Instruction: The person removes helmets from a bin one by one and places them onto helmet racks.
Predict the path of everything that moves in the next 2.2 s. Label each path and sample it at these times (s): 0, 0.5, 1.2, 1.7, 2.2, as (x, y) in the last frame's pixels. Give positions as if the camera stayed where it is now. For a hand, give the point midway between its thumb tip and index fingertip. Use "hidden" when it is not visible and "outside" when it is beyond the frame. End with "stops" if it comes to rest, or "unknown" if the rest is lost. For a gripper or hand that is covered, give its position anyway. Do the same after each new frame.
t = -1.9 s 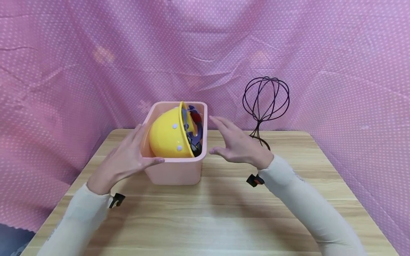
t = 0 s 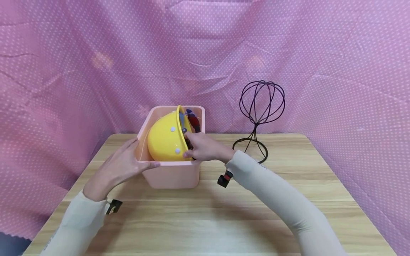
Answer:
yellow hard hat: (172, 136) (172, 135) (172, 133) (177, 121) hidden
right hand: (179, 149) (180, 145) (187, 136) (198, 124) unknown

